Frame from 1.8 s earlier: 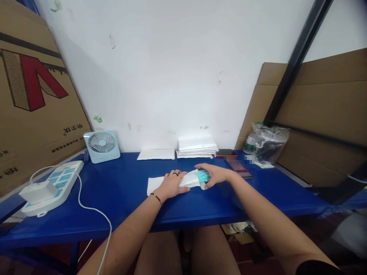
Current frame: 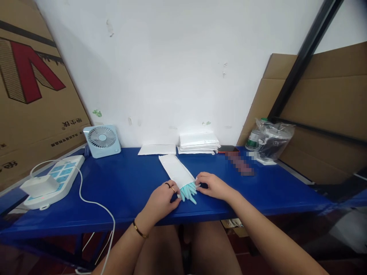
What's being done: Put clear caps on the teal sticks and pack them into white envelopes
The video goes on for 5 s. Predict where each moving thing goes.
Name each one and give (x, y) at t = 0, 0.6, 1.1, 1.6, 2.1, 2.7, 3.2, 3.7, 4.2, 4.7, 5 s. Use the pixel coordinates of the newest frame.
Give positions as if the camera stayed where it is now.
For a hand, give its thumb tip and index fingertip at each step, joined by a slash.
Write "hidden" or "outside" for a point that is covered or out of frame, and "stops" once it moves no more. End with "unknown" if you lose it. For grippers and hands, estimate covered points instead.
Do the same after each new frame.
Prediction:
white padded envelope: (177, 172) (186, 158) (190, 153) (191, 156) (191, 150) (192, 195) (191, 193) (191, 167) (197, 136) stops
bunch of capped teal sticks: (188, 192) (186, 150) (190, 128) hidden hidden hidden hidden hidden hidden hidden hidden
left hand: (179, 198)/(181, 193) (176, 156)/(176, 157) (179, 135)/(179, 138) (184, 141)/(184, 142) (181, 119)/(180, 122) (183, 218)/(185, 221) (186, 225)/(187, 217) (188, 178)/(189, 169) (169, 157)/(165, 155) (161, 158)/(160, 157) (159, 151)/(161, 149)
right hand: (198, 189)/(196, 188) (201, 154)/(200, 156) (203, 136)/(202, 134) (197, 137)/(195, 140) (201, 122)/(200, 124) (212, 223)/(205, 222) (208, 212)/(206, 215) (206, 172)/(203, 171) (210, 132)/(213, 131) (166, 152)/(165, 150) (178, 152)/(174, 153)

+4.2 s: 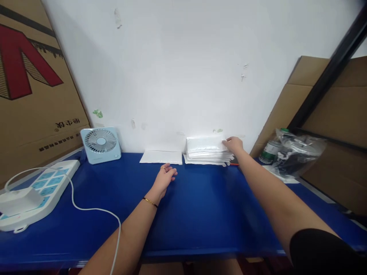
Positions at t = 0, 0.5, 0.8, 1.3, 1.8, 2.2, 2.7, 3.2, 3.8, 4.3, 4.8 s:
white padded envelope: (162, 157) (157, 155) (169, 162) (206, 150) (272, 146) (213, 154) (214, 150) (178, 153) (184, 160) (160, 142) (155, 172)
pile of teal sticks: hidden hidden hidden (226, 183) (257, 189) (229, 179) (221, 193) (221, 193) (221, 193) (221, 193) (219, 189)
left hand: (176, 169)/(171, 165) (166, 168)/(165, 168) (166, 162)/(168, 158) (191, 138)/(192, 136) (242, 142)/(231, 134) (203, 142)/(196, 137) (215, 143)/(201, 132) (161, 135)/(166, 136) (171, 147)/(176, 147) (168, 131)/(161, 126) (207, 208)/(205, 172)
right hand: (223, 141)/(227, 140) (172, 161)/(171, 159) (187, 164)/(182, 164) (213, 164)/(205, 164) (212, 163)/(210, 166) (217, 162)/(218, 168) (218, 169)/(221, 176) (221, 163)/(219, 163) (207, 177)/(206, 174) (219, 182)/(220, 181) (230, 204)/(217, 173)

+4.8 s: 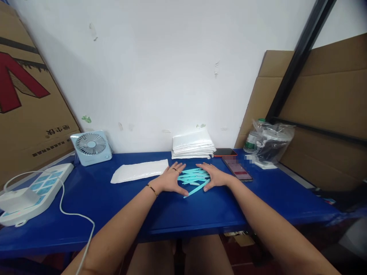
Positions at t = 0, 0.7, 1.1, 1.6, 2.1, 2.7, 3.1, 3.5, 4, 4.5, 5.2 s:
pile of teal sticks: (194, 178) (179, 191) (179, 186) stops
teal stick: hidden (175, 184) (177, 175) (175, 169) (176, 167) (176, 167) (176, 167) (176, 167) (176, 167) hidden hidden
teal stick: hidden hidden hidden (182, 180) (183, 175) (181, 169) (181, 169) (181, 169) (181, 169) hidden hidden
teal stick: hidden hidden hidden hidden hidden (183, 182) (182, 172) (183, 172) (183, 172) hidden hidden
left hand: (185, 195)/(186, 165) (177, 189)/(180, 184) (178, 179)/(179, 179) (178, 172)/(178, 170) (179, 176)/(177, 178) (179, 181)/(177, 180) (177, 174)/(174, 176) (179, 182)/(177, 181) (177, 175)/(174, 176) (177, 176)/(175, 178) (177, 177)/(174, 174)
right hand: (207, 190)/(197, 165) (187, 186)/(186, 183) (185, 179)/(185, 179) (194, 173)/(192, 170) (192, 174)/(193, 172) (194, 180)/(195, 178) (195, 172)/(197, 171) (195, 183)/(196, 180) (198, 172)/(199, 171) (195, 178)/(198, 177) (197, 174)/(200, 173)

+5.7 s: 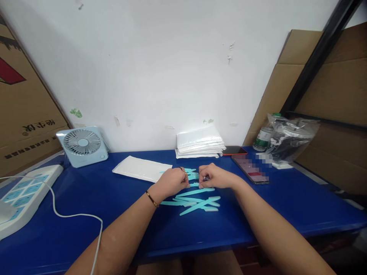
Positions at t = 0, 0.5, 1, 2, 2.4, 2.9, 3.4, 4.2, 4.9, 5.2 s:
teal stick: (195, 192) (195, 191) (192, 183) hidden hidden hidden hidden hidden hidden hidden
teal stick: hidden hidden (207, 192) (207, 192) (207, 192) (198, 185) hidden hidden hidden hidden
teal stick: (197, 205) (197, 205) (197, 205) (197, 205) (197, 205) (197, 205) (201, 195) (188, 163) (187, 196) (187, 200)
clear plastic cap: hidden hidden hidden (213, 209) (213, 209) (213, 209) (213, 195) (203, 160) (203, 191) (203, 198)
left hand: (188, 184)/(186, 186) (193, 196)/(188, 192) (189, 185)/(184, 180) (182, 194)/(180, 193) (184, 182)/(182, 177) (187, 185)/(183, 185) (195, 195)/(192, 195) (181, 164)/(182, 169) (187, 180)/(182, 182) (184, 186)/(181, 183)
right hand: (200, 188)/(202, 186) (207, 195)/(209, 189) (212, 193)/(212, 187) (199, 194)/(201, 190) (208, 177)/(210, 175) (215, 189)/(216, 185) (210, 187)/(208, 186) (206, 158)/(206, 162) (206, 195)/(206, 194) (209, 177)/(205, 178)

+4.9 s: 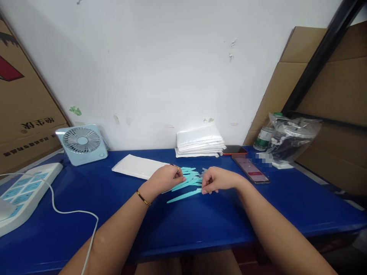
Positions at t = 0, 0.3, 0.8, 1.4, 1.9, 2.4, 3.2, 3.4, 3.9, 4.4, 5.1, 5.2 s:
teal stick: hidden hidden hidden (190, 173) (192, 180) (188, 191) stops
clear plastic cap: (202, 190) (202, 198) stops
left hand: (187, 179)/(181, 182) (183, 185)/(181, 182) (184, 185)/(184, 183) (180, 173)/(179, 177) (185, 181)/(183, 183) (177, 179)/(176, 181) (181, 178)/(181, 181) (183, 182)/(181, 184) (180, 182)/(178, 183) stops
right hand: (205, 194)/(206, 193) (208, 177)/(205, 177) (215, 185)/(214, 182) (210, 168)/(207, 168) (206, 179)/(203, 179) (212, 178)/(210, 178) (202, 181)/(201, 180) (206, 179)/(204, 178) (211, 181)/(209, 181) (210, 182)/(208, 184) (209, 183)/(208, 185) (207, 183)/(206, 186)

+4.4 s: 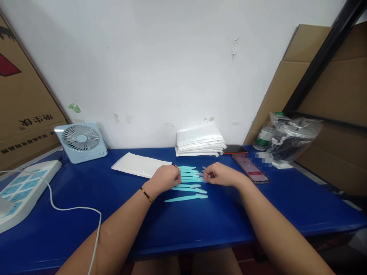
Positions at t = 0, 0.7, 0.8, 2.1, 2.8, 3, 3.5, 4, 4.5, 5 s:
left hand: (178, 180)/(177, 182) (178, 180)/(177, 182) (178, 181)/(177, 183) (180, 182)/(179, 183) (182, 179)/(180, 178) (180, 180)/(179, 180) (181, 182)/(179, 183) (179, 176)/(178, 175) (179, 170)/(178, 172) (183, 177)/(181, 178)
right hand: (209, 181)/(208, 183) (208, 182)/(208, 184) (207, 182)/(206, 185) (204, 183)/(205, 182) (217, 175)/(217, 176) (217, 183)/(216, 182) (204, 183)/(204, 183) (209, 179)/(206, 178) (207, 162)/(208, 160) (201, 169)/(199, 169)

